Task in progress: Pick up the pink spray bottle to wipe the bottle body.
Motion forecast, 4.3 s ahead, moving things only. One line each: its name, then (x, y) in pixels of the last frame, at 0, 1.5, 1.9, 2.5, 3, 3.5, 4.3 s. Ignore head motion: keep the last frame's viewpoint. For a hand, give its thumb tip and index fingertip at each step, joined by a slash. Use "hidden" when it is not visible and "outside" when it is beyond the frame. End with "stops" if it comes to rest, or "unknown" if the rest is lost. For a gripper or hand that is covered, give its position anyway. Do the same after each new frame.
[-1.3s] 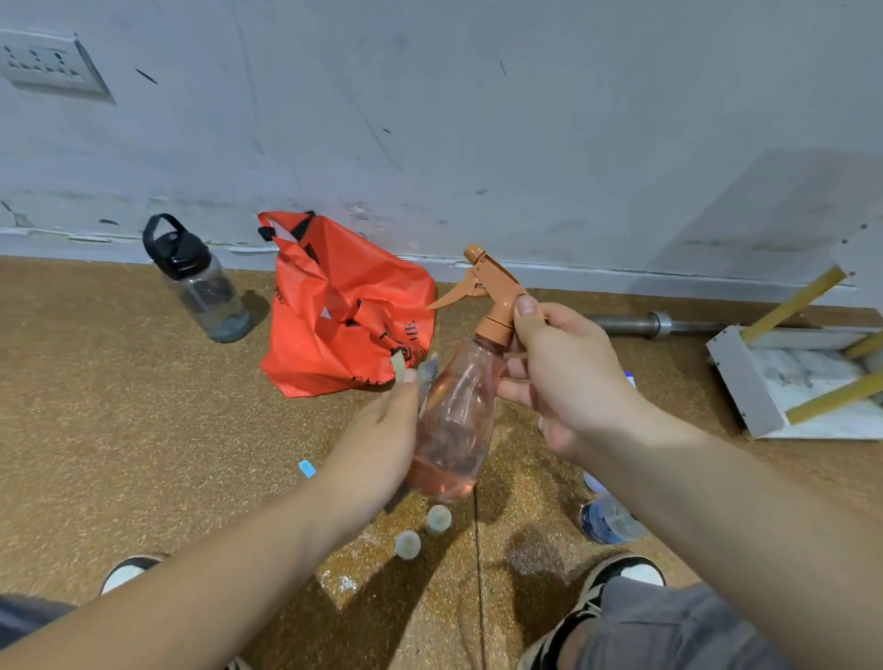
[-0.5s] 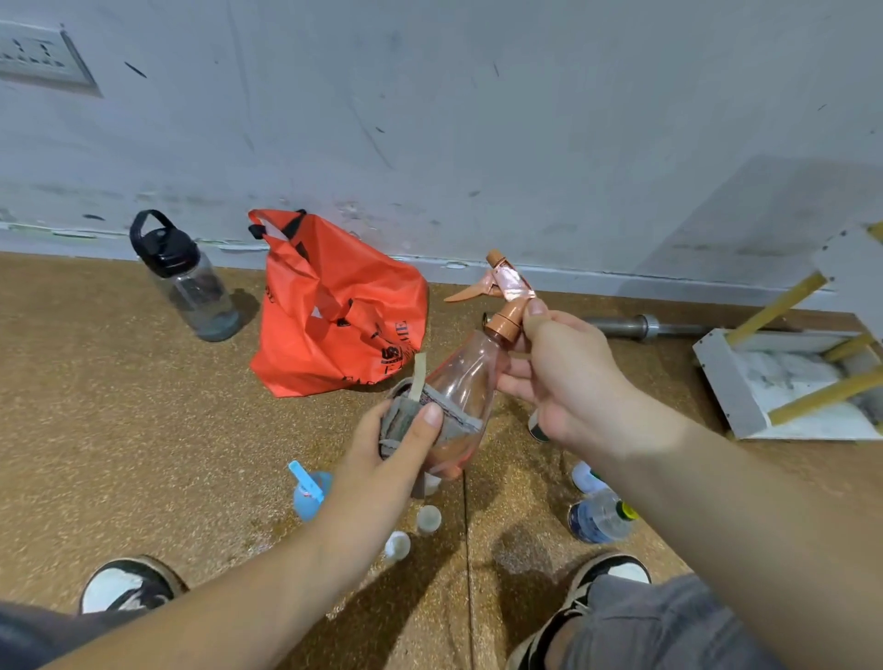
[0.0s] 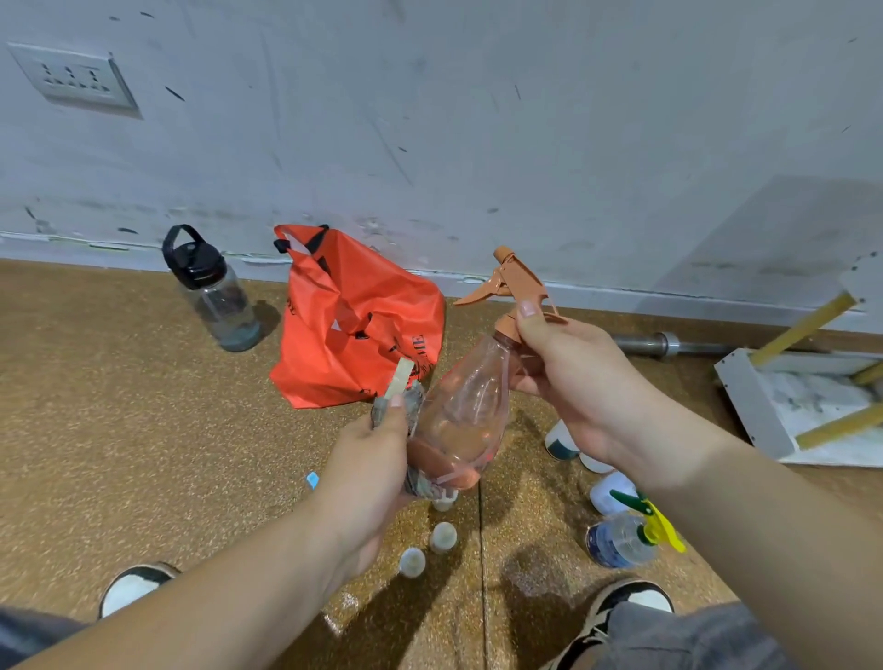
translucent pink spray bottle: (473, 394) (470, 435) (494, 376) (469, 394) (507, 369) (469, 408) (477, 387)
grey striped cloth: (403, 421) (426, 409) (459, 392) (404, 463) (481, 388) (434, 367) (446, 481)
left hand: (403, 391)/(436, 406) (437, 416)/(453, 432) (462, 411)/(448, 364) (413, 394)/(444, 411) (480, 404)/(475, 354) (448, 370)/(464, 378) (403, 393)/(451, 409)
right hand: (516, 305)/(494, 335) (502, 338)/(486, 351) (526, 316)/(510, 331) (501, 305)/(487, 324) (500, 297)/(496, 329) (483, 320)/(488, 353) (514, 305)/(513, 331)

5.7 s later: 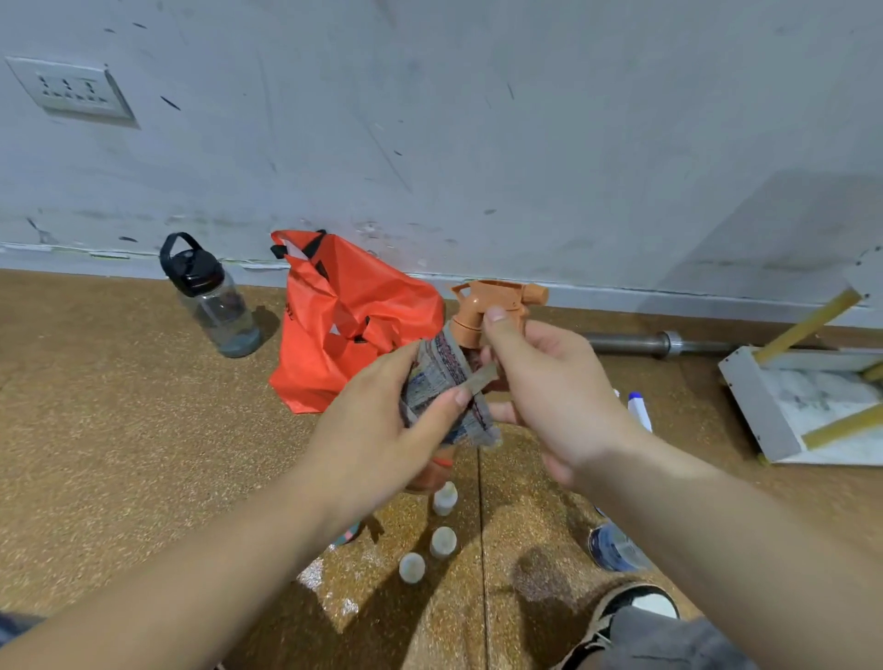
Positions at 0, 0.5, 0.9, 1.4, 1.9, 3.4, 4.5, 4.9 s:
translucent pink spray bottle: (472, 332) (427, 441) (437, 447) (440, 477) (434, 481) (454, 382) (412, 484) (435, 359)
grey striped cloth: (444, 387) (426, 390) (429, 395) (431, 400) (414, 388) (398, 381) (418, 417) (423, 397)
left hand: (462, 391)/(450, 350) (422, 359)/(414, 395) unknown
right hand: (486, 307)/(466, 353) (484, 324)/(463, 365) (491, 321)/(464, 347) (470, 332)/(454, 373) (433, 347)/(451, 399) (520, 297)/(487, 334) (469, 336)/(450, 362) (470, 320)/(499, 355)

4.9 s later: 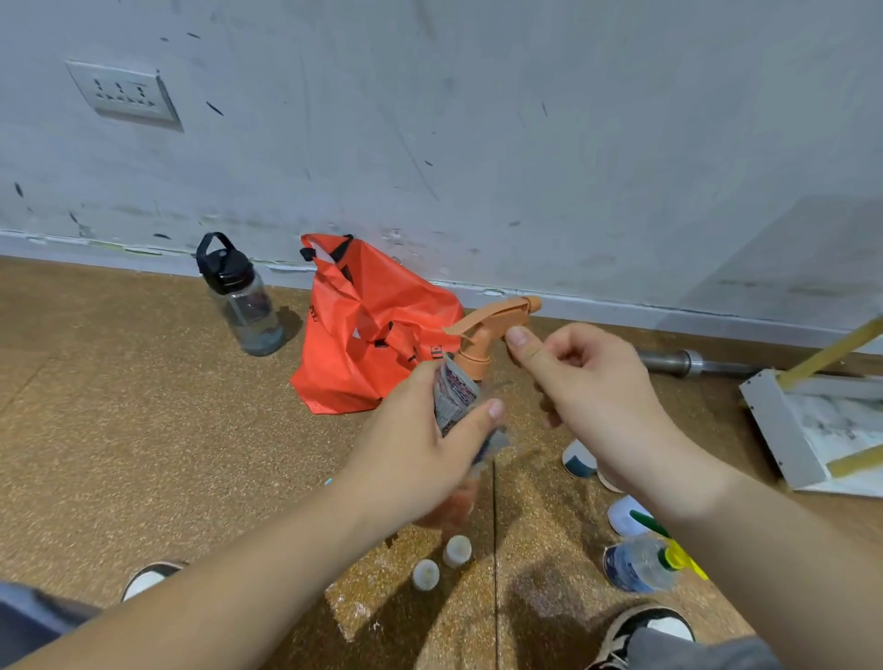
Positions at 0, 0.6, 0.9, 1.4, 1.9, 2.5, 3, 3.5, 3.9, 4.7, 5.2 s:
translucent pink spray bottle: (473, 366) (509, 338) (489, 431) (479, 508) (477, 499) (535, 477) (549, 551) (530, 533) (565, 524) (592, 503) (592, 502)
grey striped cloth: (459, 403) (479, 404) (437, 424) (487, 447) (481, 438) (408, 370) (477, 425) (453, 389) (433, 399) (497, 525) (510, 534)
left hand: (496, 402)/(471, 384) (499, 426)/(474, 369) (445, 379)/(484, 448) (504, 408)/(509, 420) (497, 394)/(506, 419) (390, 345)/(432, 373) (482, 400)/(451, 411) (450, 351)/(442, 385) (431, 370)/(416, 399) (510, 463)/(497, 484) (520, 469)/(484, 466)
right hand: (511, 330)/(535, 366) (496, 346)/(494, 378) (536, 323)/(514, 361) (514, 339)/(502, 380) (494, 366)/(480, 377) (506, 390)/(518, 430) (468, 458)/(488, 469) (479, 444)/(505, 471) (524, 436)/(546, 467) (599, 480)/(596, 485) (600, 499)/(603, 492)

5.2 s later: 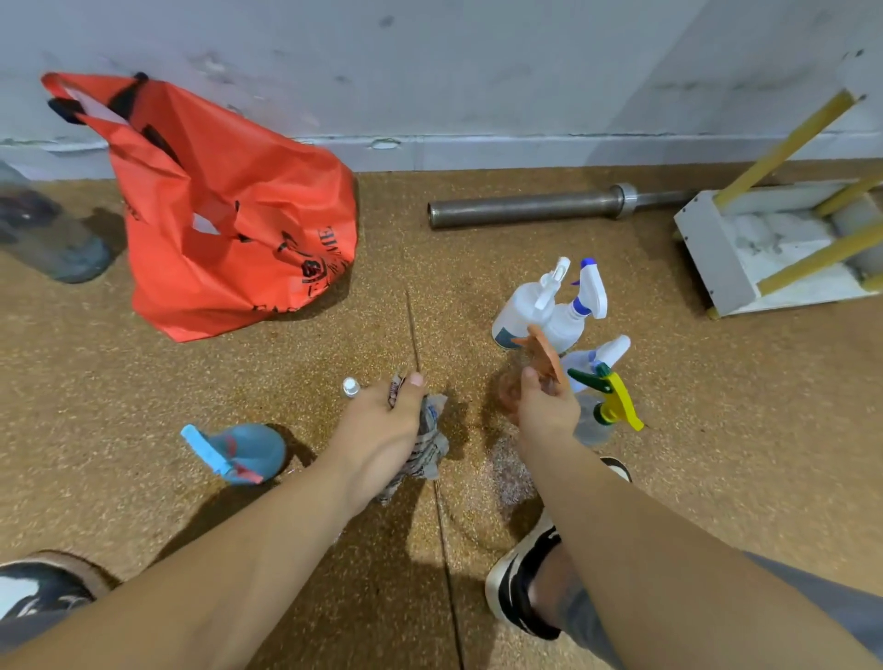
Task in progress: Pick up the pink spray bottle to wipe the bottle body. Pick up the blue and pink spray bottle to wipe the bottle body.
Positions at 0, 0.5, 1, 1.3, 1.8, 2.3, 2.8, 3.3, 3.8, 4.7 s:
translucent pink spray bottle: (519, 380) (515, 404) stops
blue and pink spray bottle: (244, 453) (244, 453) (244, 453) (234, 450) (205, 363) (290, 350) (322, 396) (314, 379) (326, 374) (358, 405)
grey striped cloth: (421, 442) (350, 501) (199, 567) (233, 510) (75, 537) outside (116, 258) (100, 258) outside (85, 318)
left hand: (420, 366)/(383, 367) (344, 435)/(348, 441) (218, 471)/(205, 520) (218, 439)/(217, 474) (99, 400)/(100, 462) unknown
right hand: (529, 373)/(532, 364) (424, 429)/(421, 422) (280, 431)/(292, 434) (284, 434)/(281, 447) (158, 420)/(155, 364) (199, 355)/(179, 344) (225, 401)/(265, 363) (221, 375)/(247, 387) (225, 371)/(172, 374) (207, 332)/(232, 332)

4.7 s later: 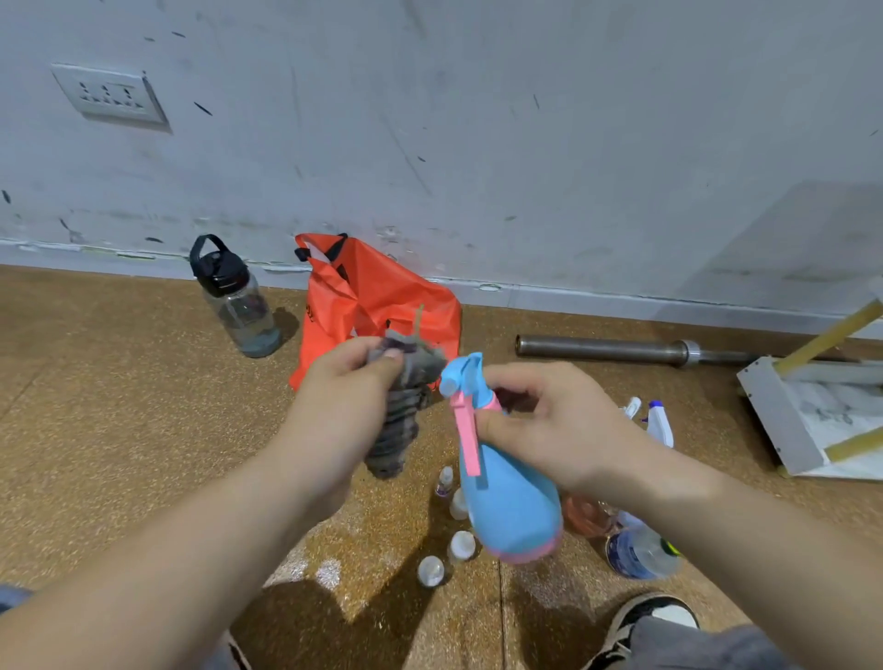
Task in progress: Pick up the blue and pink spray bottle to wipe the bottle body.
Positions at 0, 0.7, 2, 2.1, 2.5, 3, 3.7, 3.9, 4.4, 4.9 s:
blue and pink spray bottle: (502, 477) (507, 488) (462, 437) (479, 438) (466, 425) (496, 381) (481, 370) (486, 379) (516, 312) (495, 377)
grey striped cloth: (400, 398) (395, 400) (406, 437) (463, 373) (403, 445) (418, 422) (411, 408) (422, 444) (476, 368) (458, 366)
left hand: (398, 356)/(420, 361) (408, 329)/(429, 346) (417, 378)/(420, 388) (455, 371)/(468, 393) (398, 377)/(402, 387) (422, 359)/(458, 379) (421, 361)/(431, 359) (418, 378)/(435, 393) (490, 408)/(463, 342) (467, 379)/(472, 363)
right hand: (463, 415)/(467, 417) (464, 386)/(495, 422) (488, 351)/(475, 346) (494, 346)/(481, 343) (498, 344)/(484, 342) (552, 310)/(540, 306) (533, 316)/(524, 305) (539, 316)/(528, 310) (508, 324)/(497, 326) (520, 323)/(507, 326)

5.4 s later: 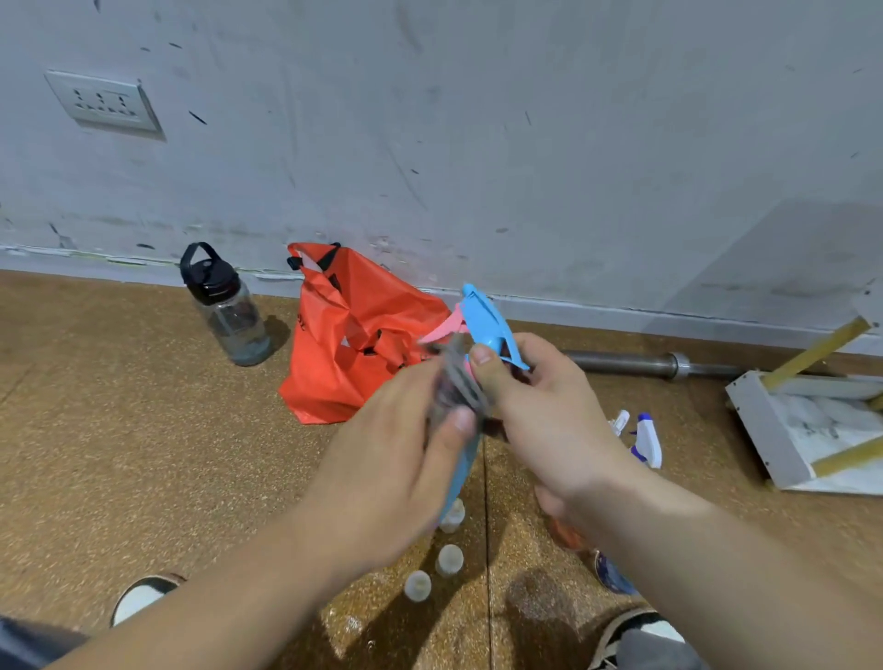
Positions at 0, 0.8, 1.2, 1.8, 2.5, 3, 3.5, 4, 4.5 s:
blue and pink spray bottle: (466, 442) (410, 499) (467, 477) (450, 472) (437, 483) (484, 488) (464, 431) (458, 397) (428, 443)
grey striped cloth: (457, 384) (382, 428) (433, 393) (415, 451) (410, 437) (454, 443) (423, 439) (399, 457) (389, 399)
left hand: (463, 408)/(474, 375) (437, 400)/(430, 436) (453, 402)/(473, 400) (415, 387)/(442, 420) (422, 379)/(444, 391) (457, 431)/(468, 410) (410, 392)/(441, 407) (387, 404)/(409, 427) (390, 359)/(421, 387)
right hand: (474, 351)/(467, 357) (466, 359)/(448, 382) (470, 354)/(479, 403) (484, 347)/(470, 386) (484, 354)/(466, 392) (476, 359)/(485, 417) (513, 331)/(485, 353) (522, 324)/(499, 333) (490, 349)/(463, 363)

